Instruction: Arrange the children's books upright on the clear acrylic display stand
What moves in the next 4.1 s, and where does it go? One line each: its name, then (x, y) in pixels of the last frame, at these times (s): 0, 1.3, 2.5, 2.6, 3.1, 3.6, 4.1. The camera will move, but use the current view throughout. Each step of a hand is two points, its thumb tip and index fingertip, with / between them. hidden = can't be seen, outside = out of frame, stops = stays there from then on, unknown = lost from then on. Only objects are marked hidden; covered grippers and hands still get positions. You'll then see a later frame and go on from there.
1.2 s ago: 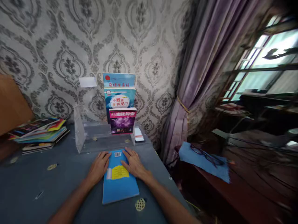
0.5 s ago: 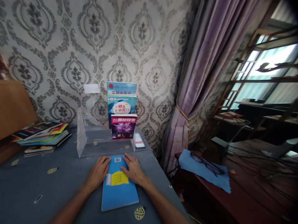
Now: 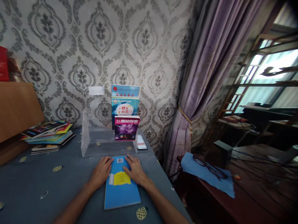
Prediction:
blue and yellow paperback book: (122, 179) (122, 179) (118, 181) (117, 183) (107, 182) (105, 177) (104, 177)
left hand: (110, 164)/(114, 159) (110, 164)/(114, 160) (110, 165)/(114, 160) (110, 165)/(115, 160) (112, 163)/(119, 158) (114, 164)/(118, 159) (107, 169)/(110, 163)
right hand: (124, 167)/(124, 157) (123, 167)/(124, 157) (123, 172)/(125, 161) (123, 172)/(126, 163) (125, 172)/(126, 172) (125, 173)/(123, 175) (121, 170)/(118, 168)

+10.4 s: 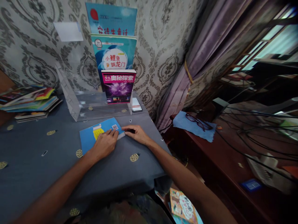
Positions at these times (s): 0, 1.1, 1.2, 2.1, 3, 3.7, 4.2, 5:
left hand: (113, 138)/(117, 134) (99, 132)/(100, 127) (98, 133)/(98, 129) (118, 150)/(117, 138) (116, 148)/(116, 140) stops
right hand: (125, 133)/(121, 129) (125, 140)/(122, 135) (124, 138)/(122, 132) (116, 120)/(115, 116) (122, 148)/(117, 142) stops

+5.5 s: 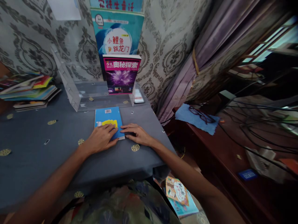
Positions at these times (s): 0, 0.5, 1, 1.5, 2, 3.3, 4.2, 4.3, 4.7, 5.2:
left hand: (117, 138)/(117, 131) (117, 138)/(117, 131) (116, 138)/(117, 131) (116, 138)/(117, 131) (115, 139)/(118, 131) (118, 146)/(122, 140) (104, 152)/(108, 144) (103, 152)/(108, 144) (103, 152)/(108, 144) (111, 143)/(115, 136)
right hand: (124, 136)/(119, 132) (124, 136)/(119, 132) (124, 138)/(119, 132) (124, 136)/(119, 133) (124, 138)/(119, 134) (127, 144)/(122, 139) (115, 149)/(113, 141) (111, 152)/(108, 142) (120, 149)/(115, 141) (121, 149)/(116, 142)

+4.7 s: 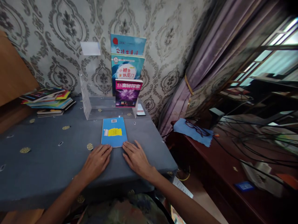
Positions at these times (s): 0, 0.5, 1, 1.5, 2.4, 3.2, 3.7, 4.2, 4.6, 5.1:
blue and yellow paperback book: (114, 132) (114, 132) (114, 133) (114, 133) (117, 137) (116, 149) (115, 158) (112, 142) (120, 131) (123, 136)
left hand: (109, 155)/(113, 148) (116, 148)/(120, 142) (123, 129)/(124, 124) (125, 127)/(125, 120) (123, 126)/(121, 120) (110, 134)/(106, 136) (109, 140)/(106, 141) unknown
right hand: (123, 154)/(119, 146) (125, 154)/(120, 147) (124, 154)/(120, 147) (125, 155)/(120, 146) (126, 159)/(123, 143) (131, 172)/(122, 148) (125, 165)/(122, 151) (132, 146)/(129, 142) (135, 134)/(131, 135) (133, 125)/(134, 130)

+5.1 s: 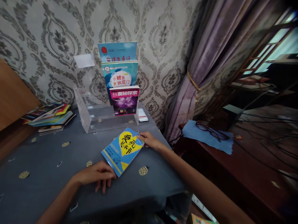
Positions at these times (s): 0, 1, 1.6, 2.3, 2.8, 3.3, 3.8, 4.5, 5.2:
left hand: (115, 175)/(115, 180) (112, 138)/(115, 136) (111, 137)/(114, 134) (114, 136)/(116, 135) (124, 133)/(129, 130) (124, 133)/(129, 129) (125, 133)/(130, 129) (133, 139)/(131, 130) (133, 139)/(130, 130)
right hand: (134, 136)/(137, 141) (128, 128)/(127, 125) (112, 142)/(111, 133) (126, 136)/(124, 130) (129, 135)/(125, 127) (133, 136)/(128, 132) (135, 142)/(129, 137) (136, 154)/(132, 149) (138, 162)/(134, 161)

